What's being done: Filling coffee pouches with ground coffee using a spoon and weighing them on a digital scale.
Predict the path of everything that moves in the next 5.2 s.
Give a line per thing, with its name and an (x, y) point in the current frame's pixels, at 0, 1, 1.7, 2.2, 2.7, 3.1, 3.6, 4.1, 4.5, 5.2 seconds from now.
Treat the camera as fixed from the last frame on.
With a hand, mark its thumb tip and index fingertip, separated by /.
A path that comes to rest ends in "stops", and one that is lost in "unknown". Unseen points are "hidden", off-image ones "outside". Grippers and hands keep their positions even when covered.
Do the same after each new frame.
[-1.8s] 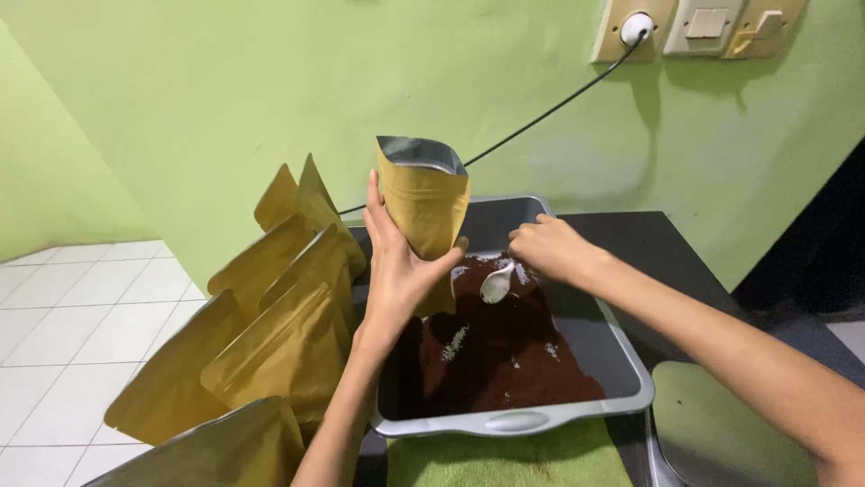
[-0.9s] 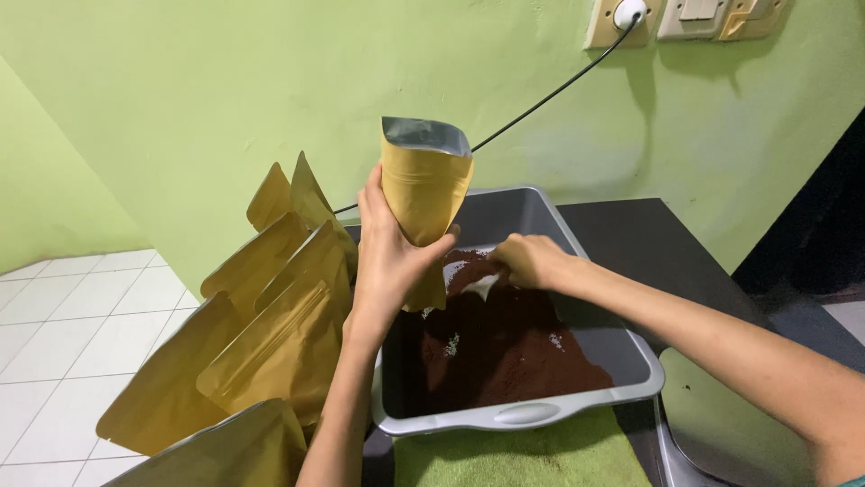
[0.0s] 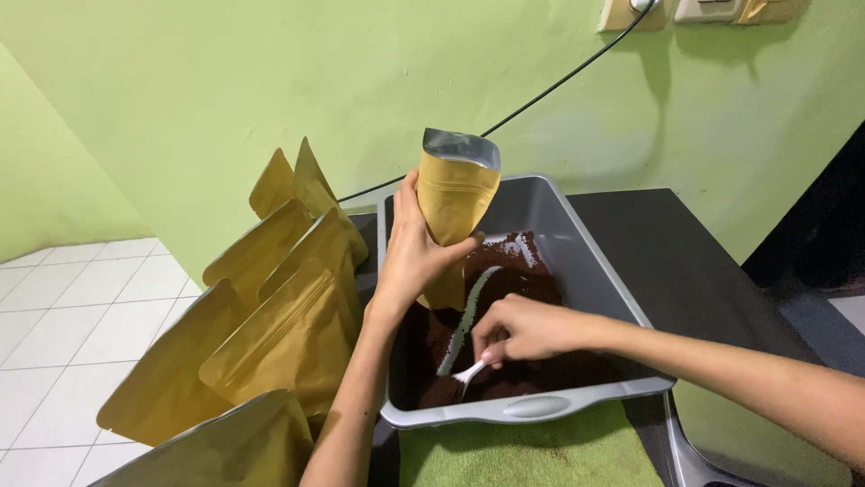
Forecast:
gold foil-lined coffee pouch: (453, 214) (464, 246) (447, 219) (429, 199) (443, 206) (452, 224) (458, 239) (473, 251) (462, 243) (438, 198)
white plastic spoon: (469, 373) (573, 181) (558, 214) (538, 312) (464, 379) (475, 369) (559, 278) (572, 186) (497, 182) (481, 274)
left hand: (486, 243)/(424, 168) (478, 278)/(452, 206) (477, 248)/(415, 175) (464, 221)/(389, 161) (476, 235)/(403, 168) (482, 255)/(424, 185) (482, 264)/(440, 199) (484, 290)/(460, 209) (486, 275)/(443, 198) (463, 228)/(389, 156)
right hand: (477, 361)/(476, 368) (603, 173)/(606, 190) (599, 223)/(603, 220) (567, 310)/(559, 302) (472, 368)/(469, 373) (494, 355)/(487, 363) (591, 271)/(582, 282) (609, 185)/(598, 189) (562, 195)/(536, 182) (494, 281)/(488, 277)

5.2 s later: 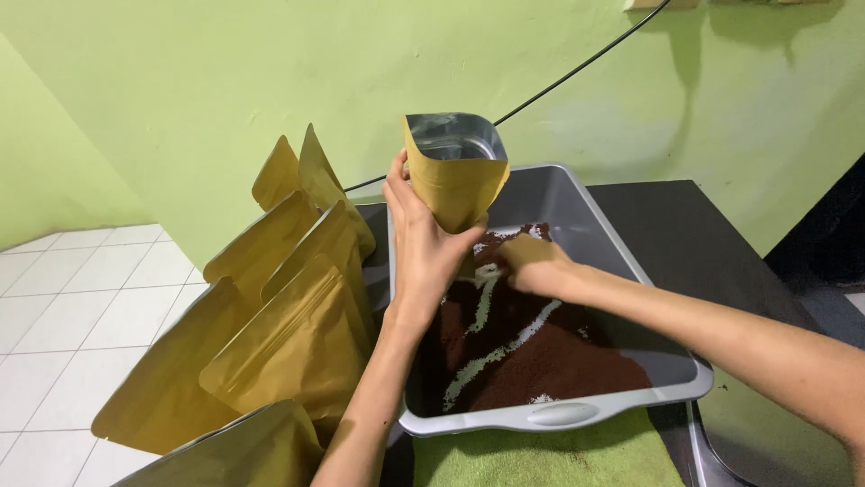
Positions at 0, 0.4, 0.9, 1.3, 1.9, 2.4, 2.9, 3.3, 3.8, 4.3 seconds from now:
gold foil-lined coffee pouch: (456, 192) (462, 195) (481, 222) (478, 227) (489, 239) (480, 234) (459, 200) (458, 201) (462, 201) (473, 214)
white plastic spoon: (495, 269) (478, 360) (502, 378) (564, 317) (613, 171) (554, 146) (552, 269) (534, 245) (503, 331) (489, 390)
left hand: (482, 225)/(404, 146) (488, 231)/(413, 152) (504, 268)/(448, 181) (501, 269)/(447, 183) (499, 278)/(470, 193) (499, 273)/(450, 191) (484, 231)/(411, 152) (484, 232)/(413, 156) (485, 236)/(417, 160) (499, 252)/(436, 172)
right hand: (509, 277)/(502, 273) (493, 342)/(484, 342) (515, 370)/(510, 376) (588, 308)/(583, 319) (655, 165)/(645, 183) (607, 164)/(599, 163) (582, 289)/(573, 264) (562, 267)/(557, 248) (518, 323)/(520, 327) (495, 381)/(499, 388)

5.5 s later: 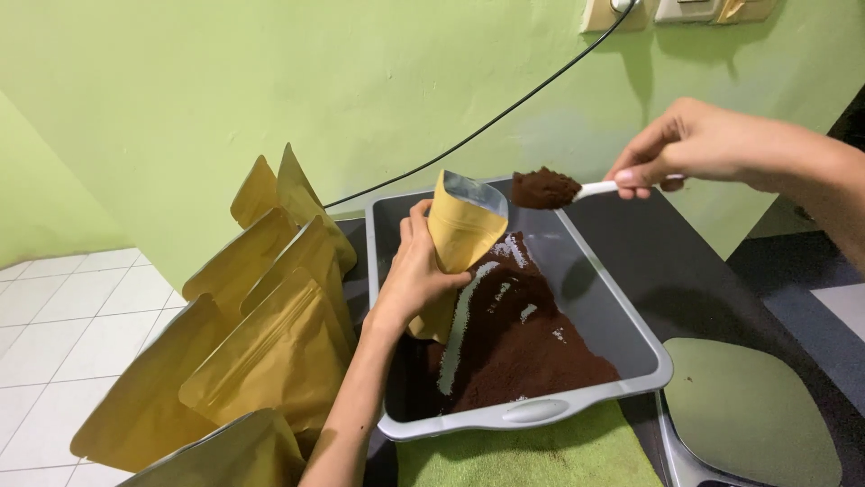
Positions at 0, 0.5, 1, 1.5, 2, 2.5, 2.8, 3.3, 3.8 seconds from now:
gold foil-lined coffee pouch: (458, 246) (458, 248) (435, 221) (436, 225) (438, 221) (444, 226) (444, 229) (449, 238) (463, 248)
white plastic spoon: (585, 188) (492, 200) (545, 280) (565, 321) (488, 385) (461, 384) (498, 338) (575, 210) (498, 196)
left hand: (470, 280)/(438, 207) (474, 283)/(435, 202) (460, 252)/(397, 179) (459, 255)/(399, 183) (462, 254)/(400, 183) (470, 258)/(408, 188) (473, 260)/(411, 193) (472, 266)/(427, 203) (478, 287)/(443, 206)
right hand: (625, 186)/(609, 194) (543, 203)/(524, 202) (568, 267)/(562, 267) (564, 281)/(563, 292) (501, 363)/(499, 370) (478, 368)/(472, 373) (523, 323)/(515, 330) (617, 206)/(604, 209) (540, 201)/(519, 197)

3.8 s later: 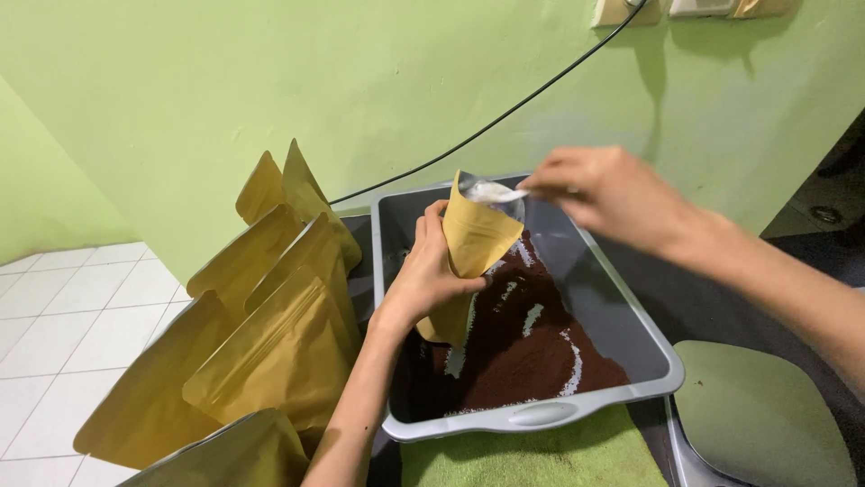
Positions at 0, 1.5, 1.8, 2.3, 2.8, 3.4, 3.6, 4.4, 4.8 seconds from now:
gold foil-lined coffee pouch: (470, 248) (439, 209) (451, 229) (450, 234) (459, 246) (456, 244) (446, 230) (441, 219) (442, 221)
white plastic spoon: (507, 195) (473, 387) (477, 392) (530, 317) (586, 178) (535, 152) (537, 226) (523, 270) (534, 291)
left hand: (486, 288)/(451, 205) (468, 235)/(397, 173) (479, 259)/(418, 186) (475, 264)/(421, 195) (474, 276)/(440, 204) (475, 275)/(430, 203) (473, 261)/(416, 190) (468, 247)/(406, 180) (469, 248)/(408, 183)
right hand: (550, 200)/(529, 197) (482, 376)/(488, 379) (490, 381)/(494, 387) (558, 309)/(555, 315) (623, 180)/(618, 191) (579, 167)/(571, 161) (583, 233)/(573, 224) (552, 287)/(546, 268) (571, 289)/(559, 285)

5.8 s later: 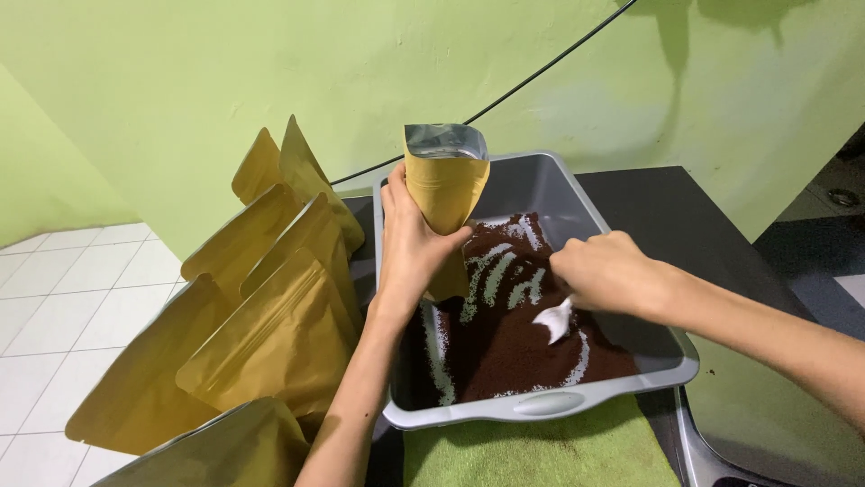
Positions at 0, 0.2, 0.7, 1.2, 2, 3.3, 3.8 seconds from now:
gold foil-lined coffee pouch: (446, 202) (445, 200) (439, 194) (427, 180) (445, 193) (472, 228) (461, 218)
white plastic spoon: (560, 314) (538, 272) (516, 290) (496, 318) (474, 384) (584, 155) (557, 153)
left hand: (474, 231)/(410, 162) (473, 231)/(409, 163) (470, 223)/(396, 153) (463, 207)/(384, 145) (475, 224)/(407, 156) (485, 265)/(453, 186) (482, 249)/(435, 178)
right hand: (582, 295)/(572, 283) (589, 273)/(579, 261) (569, 311)/(549, 297) (527, 315)/(526, 315) (488, 372)/(492, 378) (625, 152)/(617, 163) (608, 166)/(599, 169)

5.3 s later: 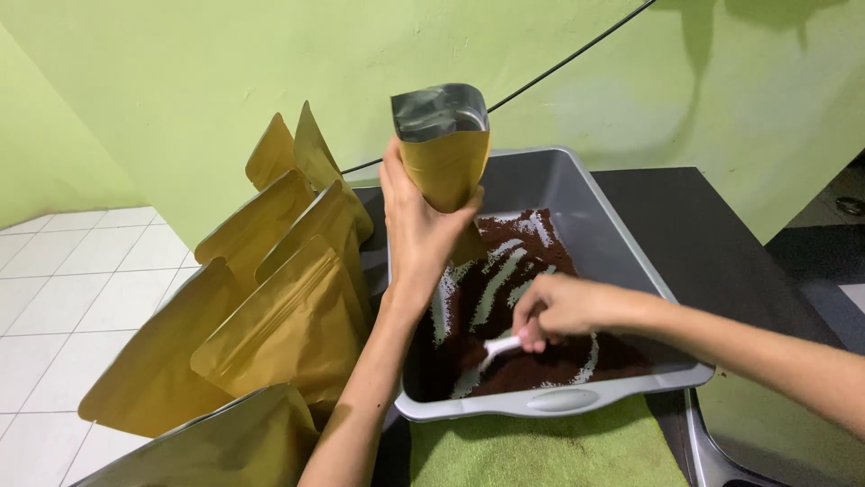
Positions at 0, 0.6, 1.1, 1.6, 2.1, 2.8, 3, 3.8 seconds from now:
gold foil-lined coffee pouch: (443, 168) (441, 169) (457, 179) (461, 189) (469, 209) (479, 221) (480, 221) (466, 185)
white plastic spoon: (499, 345) (495, 292) (482, 379) (534, 313) (607, 204) (516, 153) (524, 147) (639, 360)
left hand: (480, 195)/(406, 131) (476, 199)/(400, 134) (485, 212)/(415, 141) (489, 222)/(426, 148) (492, 235)/(442, 163) (498, 257)/(462, 177) (497, 253)/(461, 177) (514, 200)/(441, 138)
right hand: (517, 339)/(522, 345) (514, 292)/(513, 286) (495, 370)/(499, 375) (558, 306)/(560, 315) (653, 205)/(635, 211) (559, 162)/(556, 149) (591, 157)/(573, 144) (651, 345)/(686, 351)

